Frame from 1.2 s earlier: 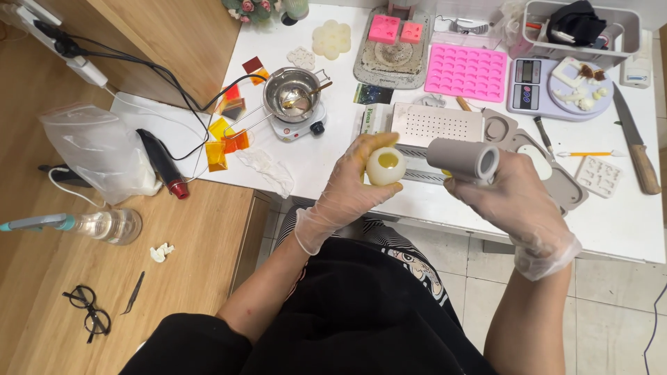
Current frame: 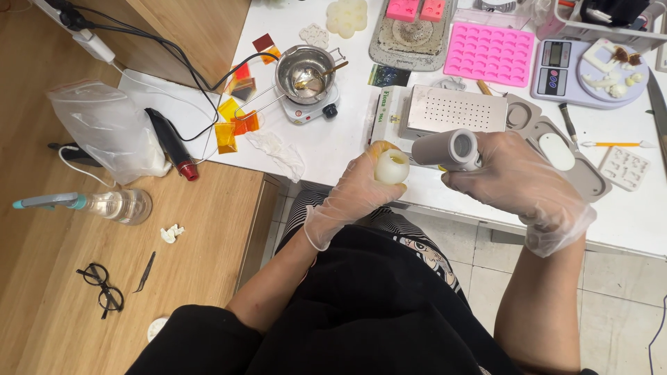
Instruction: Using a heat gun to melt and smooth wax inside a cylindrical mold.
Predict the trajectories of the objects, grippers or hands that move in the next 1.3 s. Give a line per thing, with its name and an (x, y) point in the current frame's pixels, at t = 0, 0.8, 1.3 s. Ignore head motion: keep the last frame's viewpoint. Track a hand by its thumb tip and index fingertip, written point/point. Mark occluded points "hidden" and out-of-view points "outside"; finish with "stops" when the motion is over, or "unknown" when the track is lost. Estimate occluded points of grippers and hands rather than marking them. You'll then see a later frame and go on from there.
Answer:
round translucent white wax mold: (392, 167) (396, 145) (398, 154)
gray heat gun: (446, 150) (480, 138) (465, 148)
left hand: (398, 189)/(398, 155) (406, 176)/(402, 113) (416, 176)/(410, 141)
right hand: (454, 182)/(431, 155) (472, 173)/(480, 164) (464, 182)/(455, 157)

